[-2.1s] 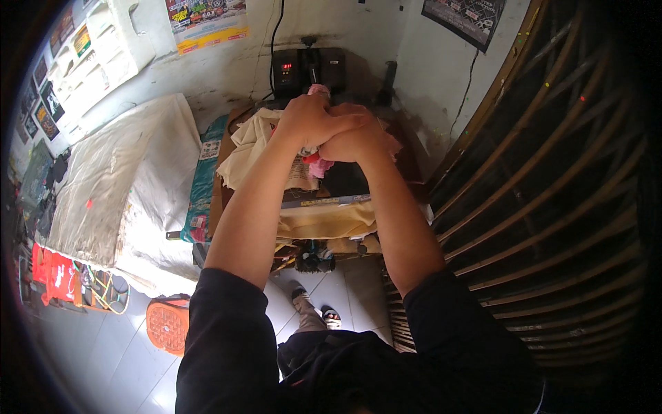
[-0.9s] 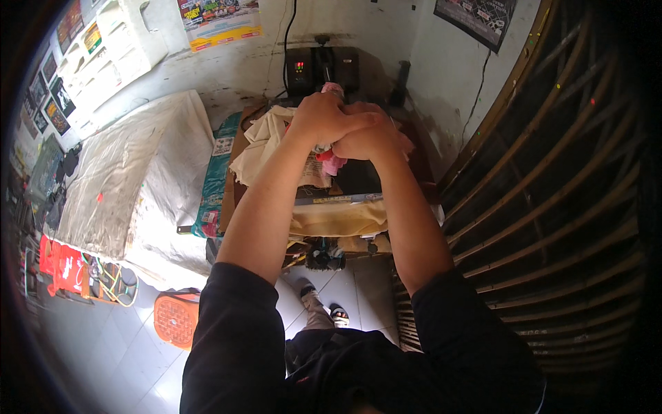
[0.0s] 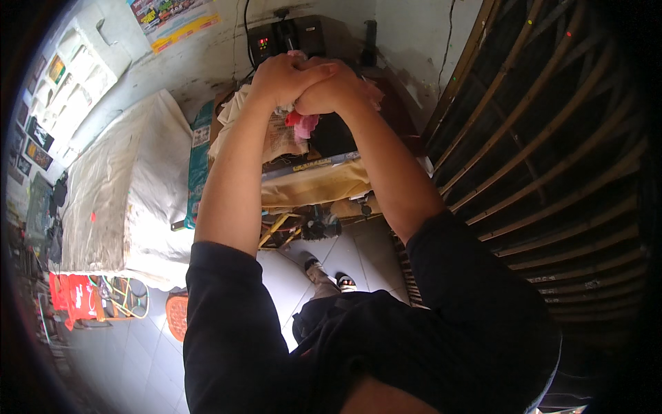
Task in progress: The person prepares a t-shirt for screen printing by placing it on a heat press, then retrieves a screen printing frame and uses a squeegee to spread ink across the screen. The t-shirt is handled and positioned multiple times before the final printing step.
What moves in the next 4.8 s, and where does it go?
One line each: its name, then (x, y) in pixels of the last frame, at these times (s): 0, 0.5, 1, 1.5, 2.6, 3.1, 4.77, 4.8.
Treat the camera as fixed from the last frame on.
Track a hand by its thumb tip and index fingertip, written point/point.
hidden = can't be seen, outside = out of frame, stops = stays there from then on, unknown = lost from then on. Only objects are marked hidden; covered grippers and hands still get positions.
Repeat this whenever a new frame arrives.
white paper sheet: hidden hidden hidden hidden (229, 94) (229, 94) (308, 127) (307, 127)
black heat press lid with rag-wrapped handle: (308, 121) (313, 118) (307, 118) (301, 113) (302, 14) (296, 72) stops
left hand: (334, 71)/(304, 80) (338, 68)/(300, 79) (326, 59)/(300, 70) (321, 45)/(290, 64) outside/(178, 0) (180, 10)/(203, 14) (255, 164)/(251, 168) (252, 163)/(249, 167)
right hand: (304, 105)/(303, 75) (303, 104)/(295, 70) (304, 95)/(298, 78) (305, 80)/(301, 71) outside outside (342, 121)/(339, 119) (345, 130)/(344, 127)

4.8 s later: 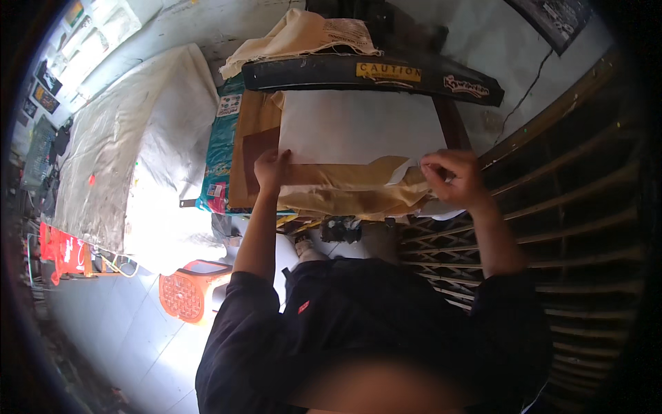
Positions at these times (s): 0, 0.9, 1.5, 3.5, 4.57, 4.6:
yellow t-shirt with bear print: (355, 190) (351, 142) (357, 145) outside outside outside
white paper sheet: (358, 127) (186, 159) (230, 161) (230, 161) hidden hidden
left hand: (284, 153)/(278, 155) (212, 235)/(211, 240) (249, 195)/(240, 196) outside outside outside
right hand: (425, 166)/(425, 163) (377, 214)/(377, 212) (423, 178)/(431, 170) outside outside/(123, 412) outside/(119, 410)

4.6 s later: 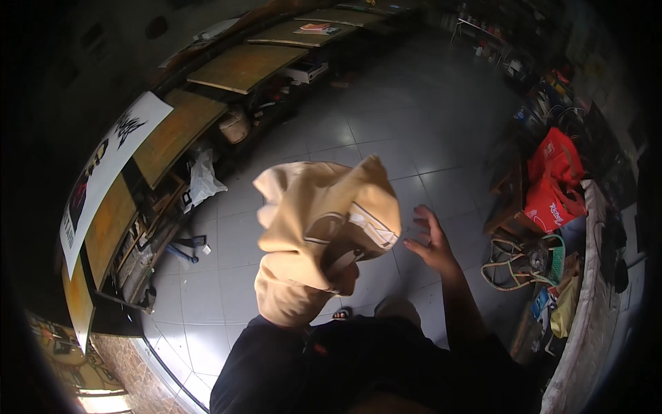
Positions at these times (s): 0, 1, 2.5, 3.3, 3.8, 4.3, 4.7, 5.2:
yellow t-shirt with bear print: (324, 236) (402, 68) (393, 28) (373, 1) (351, 26) (358, 19) stops
left hand: (320, 234)/(311, 234) (341, 79)/(326, 78) (376, 24)/(374, 22) outside (311, 12)/(307, 13) (353, 18)/(343, 15) (365, 21)/(352, 17) unknown
right hand: (405, 243)/(417, 212) (430, 45)/(428, 43) (410, 22)/(409, 22) outside (345, 2)/(345, 4) (360, 14)/(354, 9) (369, 19)/(364, 15) (368, 18)/(365, 15)

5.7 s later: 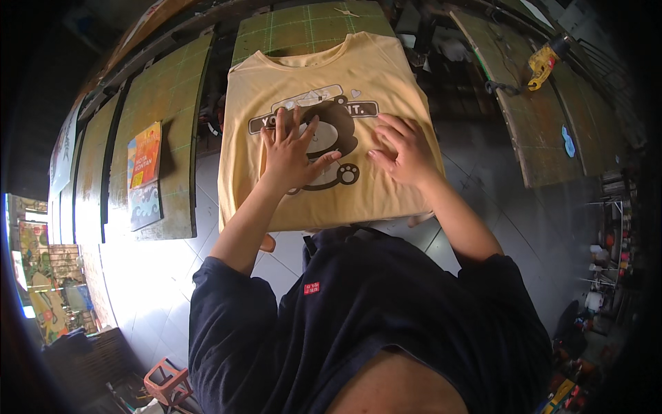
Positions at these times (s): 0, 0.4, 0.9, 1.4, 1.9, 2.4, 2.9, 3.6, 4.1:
yellow t-shirt with bear print: (327, 137) (327, 137) (324, 148) (311, 221) outside outside outside (417, 413) outside
left hand: (336, 158)/(312, 117) (304, 144)/(277, 108) (244, 236)/(243, 235) (104, 204)/(115, 188) outside outside outside (398, 399)/(403, 395) outside
right hand: (376, 152)/(380, 133) (380, 146)/(386, 126) (438, 201)/(435, 193) (539, 188)/(532, 174) outside outside outside outside outside

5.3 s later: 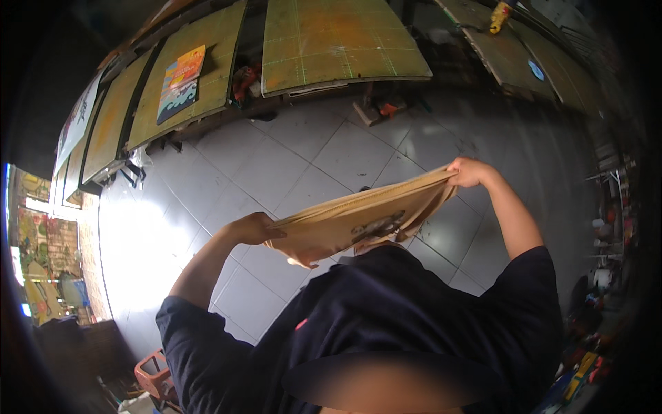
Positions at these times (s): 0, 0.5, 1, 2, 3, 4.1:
yellow t-shirt with bear print: (362, 219) (348, 114) (346, 96) (344, 103) (339, 85) (337, 73)
left hand: (284, 232)/(276, 230) (272, 121)/(264, 117) (253, 94)/(249, 94) (250, 83)/(260, 86) (255, 25)/(255, 31) (255, 32)/(263, 35)
right hand: (450, 185)/(450, 181) (437, 106)/(439, 101) (433, 74)/(439, 74) (424, 66)/(415, 68) (390, 3)/(394, 5) (385, 17)/(381, 21)

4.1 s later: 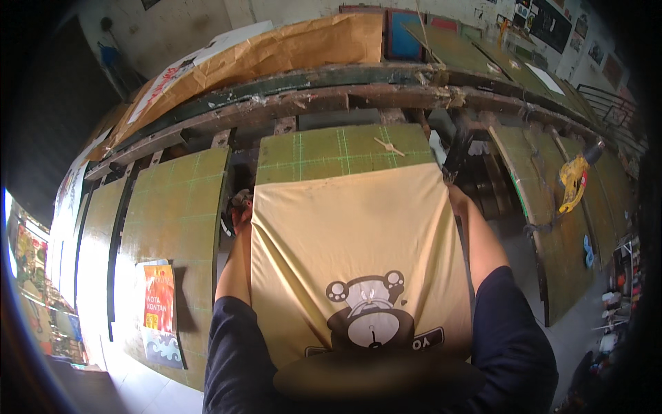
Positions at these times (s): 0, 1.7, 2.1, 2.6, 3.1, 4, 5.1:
yellow t-shirt with bear print: (357, 264) (365, 311) (369, 314) (365, 305) (366, 303) (362, 305) (364, 299)
left hand: (246, 192)/(260, 191) (258, 376)/(258, 375) (252, 378)/(254, 375) (250, 374)/(252, 372) (233, 355)/(240, 353) (266, 313)/(265, 303) (267, 376)/(265, 373)
right hand: (432, 184)/(424, 185) (473, 345)/(477, 352) (491, 338)/(491, 342) (476, 348)/(473, 356) (495, 305)/(491, 310) (461, 239)/(458, 241) (463, 352)/(462, 346)

